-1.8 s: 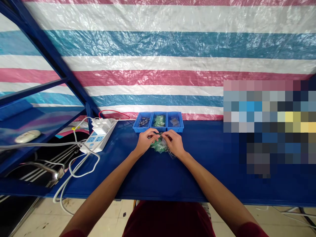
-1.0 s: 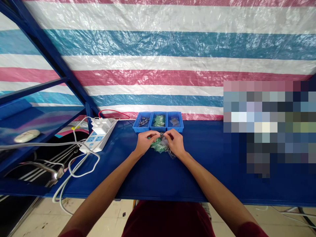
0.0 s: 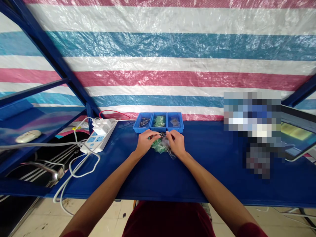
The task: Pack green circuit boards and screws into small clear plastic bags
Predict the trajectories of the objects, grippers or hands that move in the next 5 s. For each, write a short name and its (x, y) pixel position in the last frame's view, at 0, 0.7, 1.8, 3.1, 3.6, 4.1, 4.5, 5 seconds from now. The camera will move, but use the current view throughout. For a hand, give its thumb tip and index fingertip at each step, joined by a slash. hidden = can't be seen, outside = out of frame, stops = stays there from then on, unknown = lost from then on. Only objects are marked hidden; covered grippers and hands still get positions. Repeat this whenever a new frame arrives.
left hand: (160, 136)/(160, 135) (159, 134)/(158, 132) (159, 135)/(157, 138) (157, 132)/(158, 133) (152, 127)/(151, 125) (158, 141)/(156, 135) (157, 133)/(156, 133) (159, 135)/(158, 130)
right hand: (168, 132)/(167, 140) (163, 136)/(161, 137) (165, 134)/(163, 136) (164, 135)/(161, 136) (167, 134)/(164, 133) (167, 135)/(163, 135) (166, 135)/(163, 135) (164, 135)/(164, 139)

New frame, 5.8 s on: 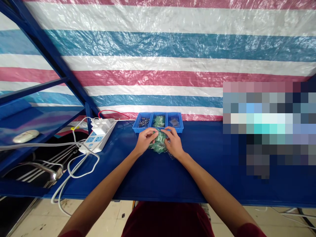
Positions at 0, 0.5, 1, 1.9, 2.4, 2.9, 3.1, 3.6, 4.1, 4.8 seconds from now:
small bag of green circuit boards: (160, 136) (161, 135) (160, 134) (160, 134) (160, 133) (160, 134) (161, 133) (161, 134) (159, 132) (153, 121)
left hand: (158, 133)/(157, 134) (158, 135)/(158, 136) (157, 132)/(157, 133) (160, 136)/(160, 134) (159, 134)/(159, 132) (156, 131)/(158, 132) (160, 135)/(156, 137) (157, 131)/(159, 133) (157, 133)/(156, 128) (153, 121)/(149, 121)
right hand: (166, 139)/(160, 132) (164, 135)/(165, 137) (166, 136)/(161, 132) (166, 133)/(166, 133) (166, 134)/(163, 134) (167, 136)/(161, 131) (166, 134)/(165, 137) (167, 134)/(164, 133) (167, 135)/(162, 130) (169, 132)/(166, 131)

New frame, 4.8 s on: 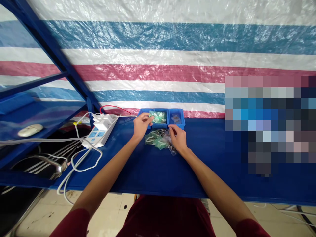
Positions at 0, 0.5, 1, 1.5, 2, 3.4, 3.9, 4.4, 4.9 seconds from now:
small bag of green circuit boards: (155, 117) (163, 116) (160, 116) stops
left hand: (154, 117)/(151, 117) (162, 113)/(163, 115) (157, 126)/(158, 127) (160, 132)/(161, 131) (163, 133)/(162, 134) (160, 130)/(158, 129) (159, 130)/(159, 131) (159, 132)/(161, 132) (159, 130)/(156, 135)
right hand: (171, 128)/(167, 127) (169, 131)/(165, 130) (163, 140)/(169, 135) (166, 131)/(166, 130) (166, 131)/(164, 131) (167, 132)/(163, 128) (164, 132)/(163, 130) (164, 133)/(161, 134) (165, 134)/(161, 133)

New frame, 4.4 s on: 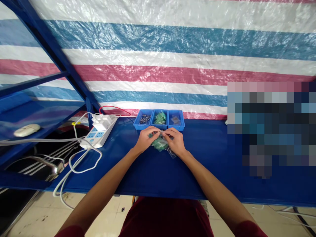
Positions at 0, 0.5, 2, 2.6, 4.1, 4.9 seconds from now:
left hand: (159, 133)/(161, 134) (159, 131)/(156, 136) (159, 136)/(160, 134) (159, 151)/(159, 133) (157, 141)/(159, 131) (158, 129)/(160, 127)
right hand: (164, 134)/(161, 135) (165, 135)/(161, 134) (166, 131)/(165, 129) (163, 152)/(162, 134) (160, 144)/(161, 132) (169, 127)/(165, 126)

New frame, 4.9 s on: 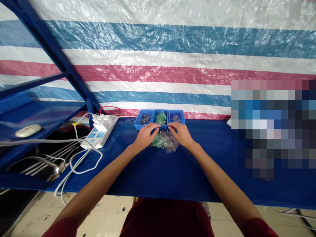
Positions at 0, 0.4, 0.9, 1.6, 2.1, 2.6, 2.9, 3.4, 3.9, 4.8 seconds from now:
left hand: (158, 129)/(161, 127) (160, 130)/(163, 130) (159, 132)/(162, 131) (159, 132)/(162, 131) (159, 126)/(160, 126) (161, 133)/(162, 132) (162, 135)/(162, 135) (160, 133)/(161, 135) (160, 132)/(160, 136) (160, 132)/(156, 141)
right hand: (170, 128)/(166, 126) (167, 144)/(170, 139) (167, 144)/(169, 141) (168, 138)/(167, 138) (167, 131)/(167, 134) (166, 133)/(165, 131) (164, 134)/(165, 135) (166, 133)/(166, 135) (165, 133)/(165, 138) (164, 136)/(162, 137)

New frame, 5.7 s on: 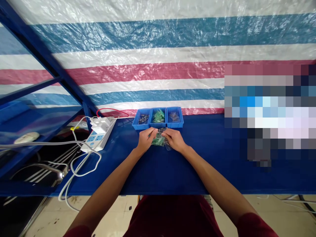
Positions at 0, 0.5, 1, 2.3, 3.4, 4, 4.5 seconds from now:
left hand: (157, 131)/(156, 138) (157, 130)/(154, 141) (159, 132)/(159, 137) (151, 137)/(146, 138) (160, 131)/(161, 132) (160, 131)/(161, 132) (159, 130)/(158, 132)
right hand: (162, 134)/(161, 138) (162, 133)/(161, 137) (163, 132)/(163, 136) (164, 131)/(162, 133) (166, 130)/(163, 129) (165, 130)/(163, 132) (164, 132)/(162, 134)

